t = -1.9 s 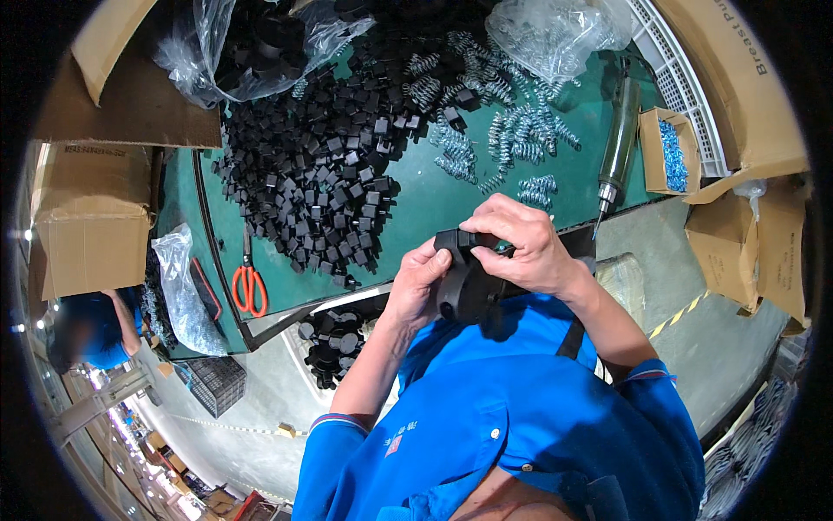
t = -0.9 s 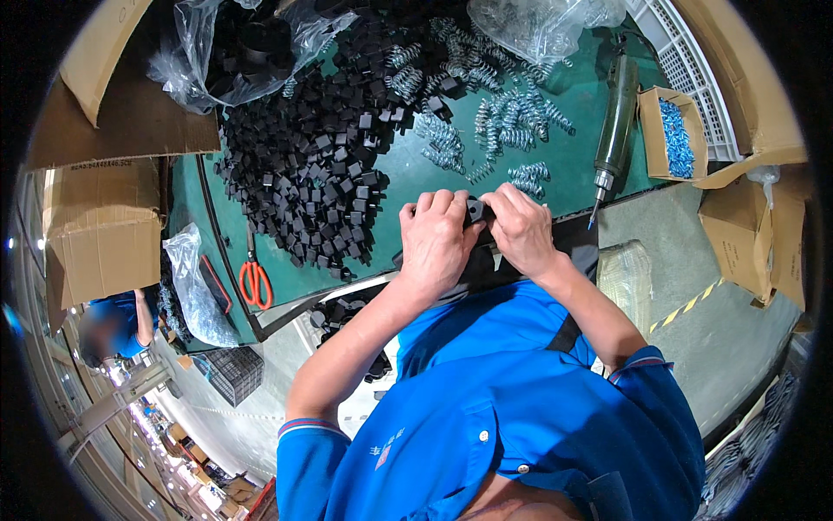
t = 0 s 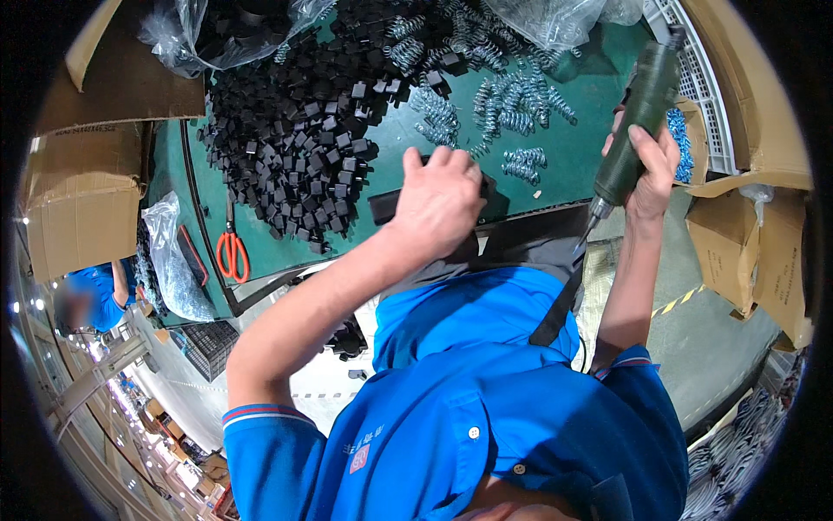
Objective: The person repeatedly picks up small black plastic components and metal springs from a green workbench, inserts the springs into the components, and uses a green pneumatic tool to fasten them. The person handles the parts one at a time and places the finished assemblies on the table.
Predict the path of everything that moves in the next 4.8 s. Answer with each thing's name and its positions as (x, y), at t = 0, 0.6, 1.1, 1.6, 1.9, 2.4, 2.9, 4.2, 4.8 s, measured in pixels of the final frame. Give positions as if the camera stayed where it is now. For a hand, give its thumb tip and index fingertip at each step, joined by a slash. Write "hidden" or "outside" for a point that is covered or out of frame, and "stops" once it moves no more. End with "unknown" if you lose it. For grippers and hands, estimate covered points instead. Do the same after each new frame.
green powered screwdriver: (638, 124) (656, 130) (657, 138) (655, 141) (637, 142) (613, 141) (606, 164) (628, 99) (628, 99)
small blue screw: (574, 257) (510, 203) (515, 194) (520, 194) (490, 187) (470, 191) hidden hidden hidden
left hand: (471, 206)/(465, 178) (468, 220)/(471, 178) (475, 220)/(474, 187) (468, 217)/(468, 189) (475, 215)/(478, 175) (478, 212)/(480, 177) (481, 208)/(477, 185) (293, 250)/(274, 234) (321, 46)/(314, 26)
right hand: (633, 122)/(626, 106) (639, 151)/(639, 54) (639, 161)/(648, 61) (634, 168)/(634, 69) (611, 158)/(602, 61) (569, 161)/(569, 69) (500, 203)/(506, 123) (679, 135)/(681, 131) (680, 134)/(685, 135)

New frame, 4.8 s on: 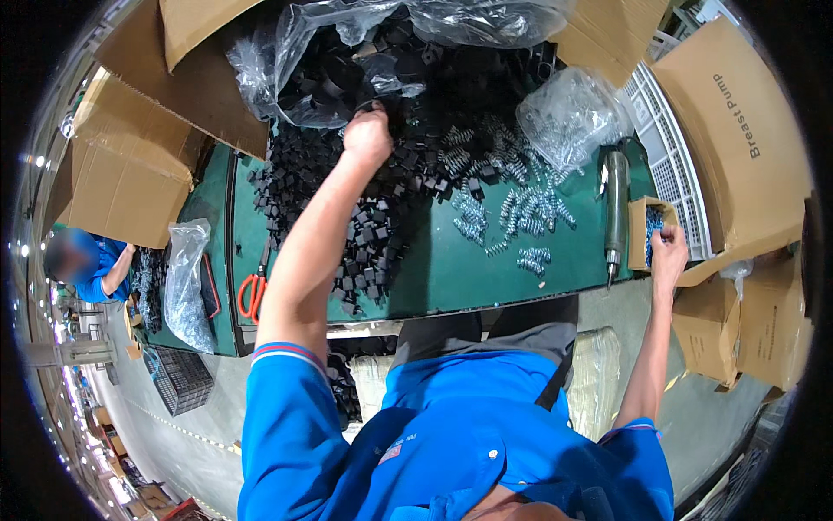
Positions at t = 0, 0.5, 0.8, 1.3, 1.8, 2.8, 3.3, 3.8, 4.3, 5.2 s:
black oval plastic bracket: (372, 109) (376, 143) (455, 287) (481, 267) (470, 287) (470, 287) (470, 287) (481, 279) (481, 285) (501, 288)
small black plastic cap: hidden hidden hidden hidden hidden (394, 234) (434, 258) (495, 317) (538, 299) (517, 248)
metal coil spring: hidden hidden hidden hidden (501, 268) (499, 278) (499, 278) (502, 252) stops
small blue screw: hidden (659, 229) (668, 245) (608, 299) (609, 283) (614, 282) (614, 280) (621, 279) (617, 286) (617, 286)
left hand: (380, 133)/(377, 114) (347, 171)/(353, 149) (423, 311)/(431, 286) (490, 247)/(485, 239) (500, 278)/(509, 261) (394, 242)/(393, 227) (433, 271)/(429, 253) (491, 325)/(492, 308) (487, 316)/(478, 276) (492, 285)/(479, 253)
right hand: (658, 231)/(662, 232) (662, 230)/(661, 226) (667, 249)/(667, 244) (604, 297)/(610, 300) (605, 284)/(616, 278) (609, 281)/(616, 279) (612, 280)/(619, 278) (616, 279)/(625, 274) (526, 306)/(540, 284) (516, 255)/(514, 237)

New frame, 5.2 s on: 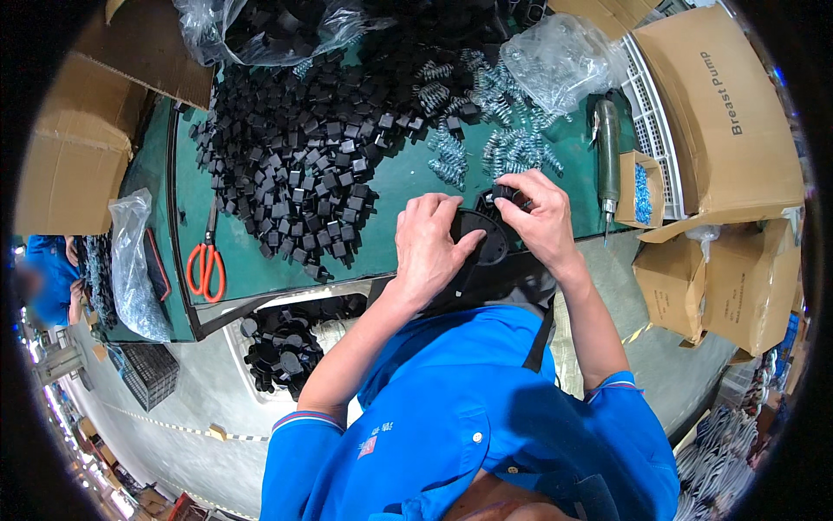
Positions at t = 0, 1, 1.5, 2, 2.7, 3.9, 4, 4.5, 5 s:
green powered screwdriver: (608, 154) (608, 154) (608, 154) (608, 154) (608, 154) (616, 158) (644, 175) (695, 184) (625, 155)
black oval plastic bracket: (478, 238) (452, 248) (474, 277) (464, 288) (450, 250) (432, 229) (430, 231) (420, 227) (422, 240)
small black plastic cap: (504, 195) (492, 215) (513, 234) (497, 239) (465, 226) hidden hidden hidden hidden
small blue screw: (605, 241) (605, 241) (605, 241) (605, 241) (605, 241) (572, 250) (585, 263) (560, 248) (517, 225)
left hand: (474, 236)/(459, 200) (460, 230)/(468, 214) (476, 247)/(483, 229) (466, 250)/(483, 237) (460, 244)/(463, 209) (470, 244)/(467, 218) stops
right hand: (502, 203)/(500, 183) (484, 221)/(491, 199) (502, 242)/(512, 224) (494, 252)/(500, 227) (485, 233)/(481, 221) (613, 157)/(616, 152) (656, 170)/(644, 154) (703, 234)/(711, 132) (574, 182)/(574, 124)

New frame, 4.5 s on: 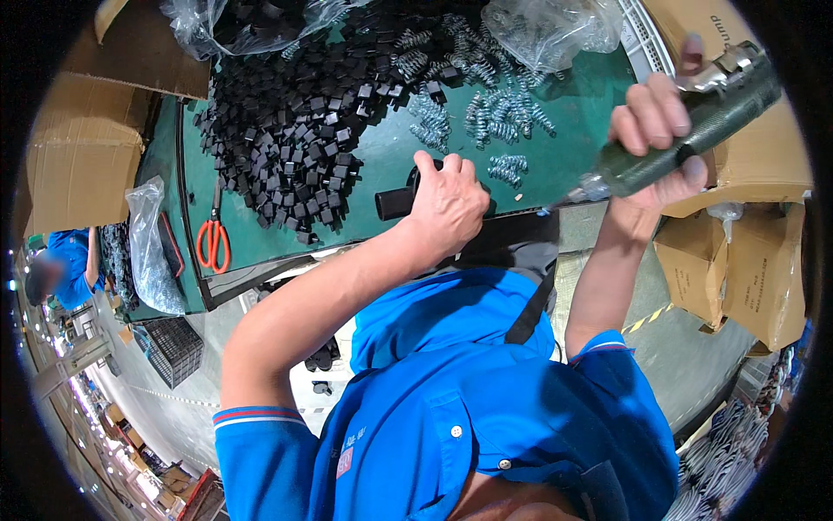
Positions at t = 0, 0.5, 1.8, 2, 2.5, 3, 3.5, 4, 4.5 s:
green powered screwdriver: (683, 130) (599, 103) (569, 118) (561, 119) (613, 86) (593, 105) stops
black oval plastic bracket: (416, 195) (421, 205) (421, 205) (423, 203) (456, 218) hidden hidden hidden hidden
small blue screw: (543, 211) (489, 186) hidden hidden hidden hidden hidden hidden hidden
left hand: (466, 208)/(455, 192) (464, 212)/(456, 190) (465, 206)/(459, 192) (464, 210)/(458, 193) (461, 210)/(461, 175) (280, 324)/(273, 318) (375, 95)/(364, 87) outside (347, 15)/outside
right hand: (701, 193)/(698, 68) (537, 135)/(539, 74) (484, 159)/(494, 104) (482, 168)/(483, 113) (596, 88)/(605, 85) (644, 154)/(650, 151) (640, 160)/(647, 163) (642, 160)/(647, 172) (647, 152)/(648, 156)

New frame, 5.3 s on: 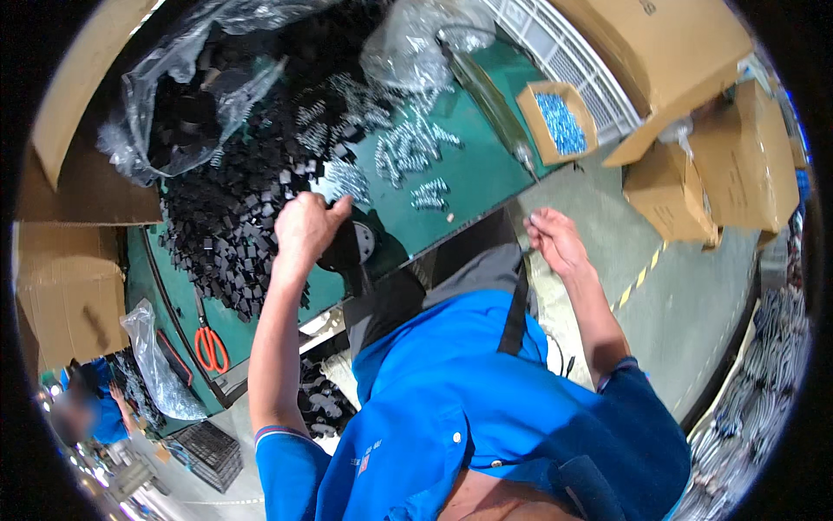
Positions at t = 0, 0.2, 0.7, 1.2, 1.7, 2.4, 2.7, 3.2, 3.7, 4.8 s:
black oval plastic bracket: hidden hidden (284, 191) (284, 191) (284, 191) (289, 192) (264, 183) (240, 173) stops
metal coil spring: hidden hidden hidden hidden hidden hidden hidden hidden (382, 159) (338, 159)
small blue screw: (530, 219) (539, 224) (475, 165) (512, 151) (495, 141) hidden hidden hidden hidden hidden
small blue screw: hidden hidden hidden hidden hidden (561, 120) (571, 173) (541, 185) (539, 185) (527, 187)
left hand: (348, 203)/(320, 221) (345, 204)/(319, 221) (343, 217)/(326, 211) (298, 229)/(290, 216) (327, 251)/(320, 238) (311, 219)/(260, 202) (280, 212)/(251, 191) (339, 153)/(332, 153) (383, 170)/(371, 156) (334, 163)/(334, 157)
right hand: (534, 215)/(533, 216) (541, 222)/(539, 221) (478, 172)/(479, 169) (512, 157)/(513, 155) (501, 140)/(505, 135) (566, 122)/(571, 122) (573, 171)/(574, 173) (544, 185)/(545, 185) (543, 185)/(545, 185) (519, 188)/(519, 187)

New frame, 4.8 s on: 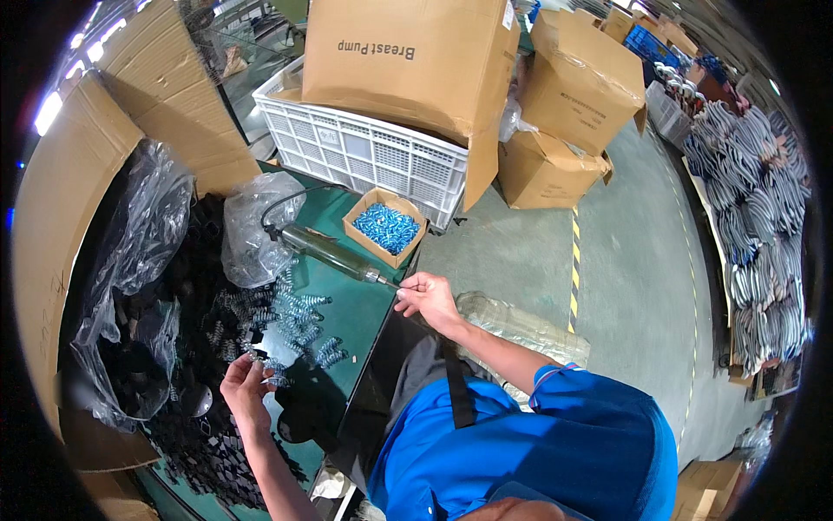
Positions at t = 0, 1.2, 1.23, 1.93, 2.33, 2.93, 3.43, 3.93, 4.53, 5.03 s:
black oval plastic bracket: (299, 419) (299, 419) (299, 419) (307, 416) (318, 419) (321, 420) (314, 424) (311, 424) (330, 436) (348, 443)
small black plastic cap: hidden (247, 341) (247, 341) (258, 346) (267, 367) (283, 388) (290, 394) (289, 399) (308, 407) (312, 413)
metal coil spring: (256, 357) (270, 372) (260, 376) (286, 387) (303, 393) (302, 392) (301, 394) hidden hidden hidden
left hand: (255, 361)/(253, 356) (268, 380)/(262, 363) (260, 383)/(256, 366) (295, 391)/(284, 382) (311, 402)/(287, 388) (311, 400)/(293, 396) (296, 407)/(293, 398) (301, 411)/(298, 400) (316, 425)/(320, 404) (319, 430)/(334, 410)
right hand: (399, 291)/(400, 290) (287, 339)/(283, 338) (288, 332)/(283, 331) (266, 346)/(265, 335) (291, 364)/(265, 355) (305, 378)/(287, 377) (311, 381)/(286, 382) (306, 391)/(288, 384) (325, 409)/(307, 401) (323, 415)/(306, 406)

